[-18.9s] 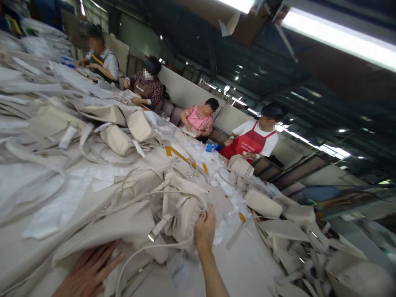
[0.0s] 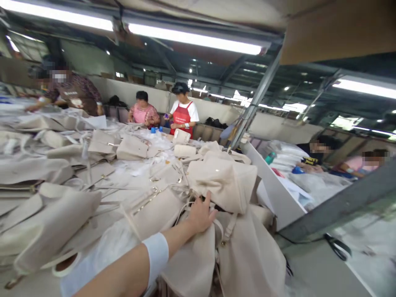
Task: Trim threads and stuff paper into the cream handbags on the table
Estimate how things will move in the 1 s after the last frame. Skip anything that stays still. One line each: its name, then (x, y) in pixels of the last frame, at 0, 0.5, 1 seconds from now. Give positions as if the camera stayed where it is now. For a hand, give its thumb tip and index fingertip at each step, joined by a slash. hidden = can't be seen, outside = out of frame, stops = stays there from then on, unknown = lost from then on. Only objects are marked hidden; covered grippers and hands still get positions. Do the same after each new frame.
left hand: (216, 211)/(208, 194) (193, 197)/(193, 200) (195, 196)/(205, 198)

